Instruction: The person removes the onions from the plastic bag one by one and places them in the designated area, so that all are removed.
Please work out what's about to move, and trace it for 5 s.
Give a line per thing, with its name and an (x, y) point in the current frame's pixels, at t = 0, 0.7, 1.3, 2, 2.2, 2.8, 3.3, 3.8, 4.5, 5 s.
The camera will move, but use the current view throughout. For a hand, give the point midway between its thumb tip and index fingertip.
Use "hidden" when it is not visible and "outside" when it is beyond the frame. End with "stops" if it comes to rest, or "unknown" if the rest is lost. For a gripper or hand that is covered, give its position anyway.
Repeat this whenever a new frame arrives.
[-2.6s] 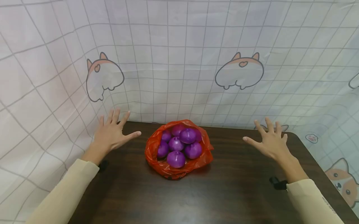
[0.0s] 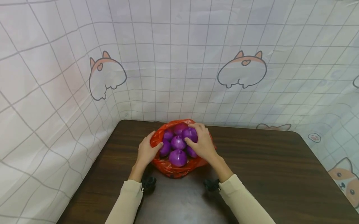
purple onion: (190, 134) (189, 134) (189, 134) (199, 128) (208, 126) (226, 125) (232, 131) (231, 137) stops
right hand: (186, 132) (186, 132) (186, 131) (196, 127) (205, 125) (223, 124) (228, 129) (227, 135) stops

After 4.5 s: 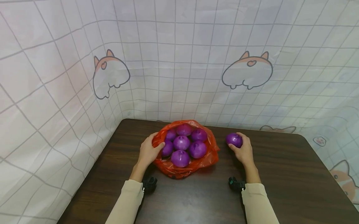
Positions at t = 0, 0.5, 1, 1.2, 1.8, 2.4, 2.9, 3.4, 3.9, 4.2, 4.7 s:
purple onion: (197, 149) (197, 149) (197, 149) (197, 149) (197, 149) (197, 149) (197, 149) (196, 150) (196, 147) (197, 144) (202, 136)
right hand: (231, 137) (231, 136) (233, 127) (230, 123) (206, 126) (190, 140) (192, 144) (191, 147) (191, 145) (192, 141) (199, 134)

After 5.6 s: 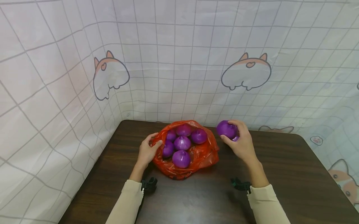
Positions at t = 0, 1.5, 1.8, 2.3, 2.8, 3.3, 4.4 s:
purple onion: (227, 130) (254, 138) (253, 139) (251, 140) stops
right hand: (222, 129) (249, 135) (248, 136) (247, 136) (246, 136) (249, 131) (190, 128)

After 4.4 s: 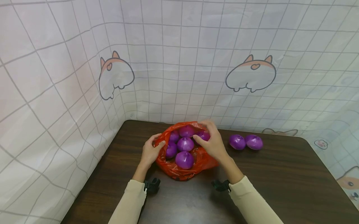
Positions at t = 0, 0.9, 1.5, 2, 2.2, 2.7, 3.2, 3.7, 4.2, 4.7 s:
purple onion: (186, 144) (185, 144) (185, 144) (185, 143) (185, 142) (190, 137) (202, 132) (221, 134) (240, 140) (259, 146)
right hand: (194, 129) (182, 138) (181, 140) (182, 139) (182, 138) (186, 133) (198, 129) (219, 131) (237, 135) (255, 141)

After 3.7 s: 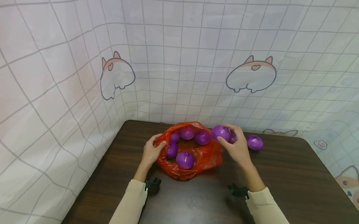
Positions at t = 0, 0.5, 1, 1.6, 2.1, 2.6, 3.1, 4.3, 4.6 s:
purple onion: (222, 134) (240, 140) (259, 146) (268, 152) stops
right hand: (219, 131) (238, 136) (255, 141) (264, 147) (268, 149) (268, 146) (269, 146) (234, 133) (215, 134)

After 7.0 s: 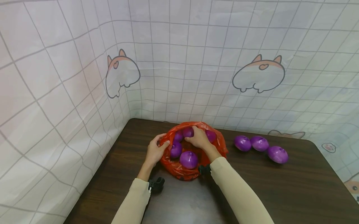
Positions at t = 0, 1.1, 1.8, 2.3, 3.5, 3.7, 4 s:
purple onion: (189, 133) (189, 141) (192, 140) (200, 142) (240, 146) (243, 147) (245, 149)
right hand: (187, 131) (187, 140) (189, 139) (197, 141) (235, 144) (238, 145) (240, 147)

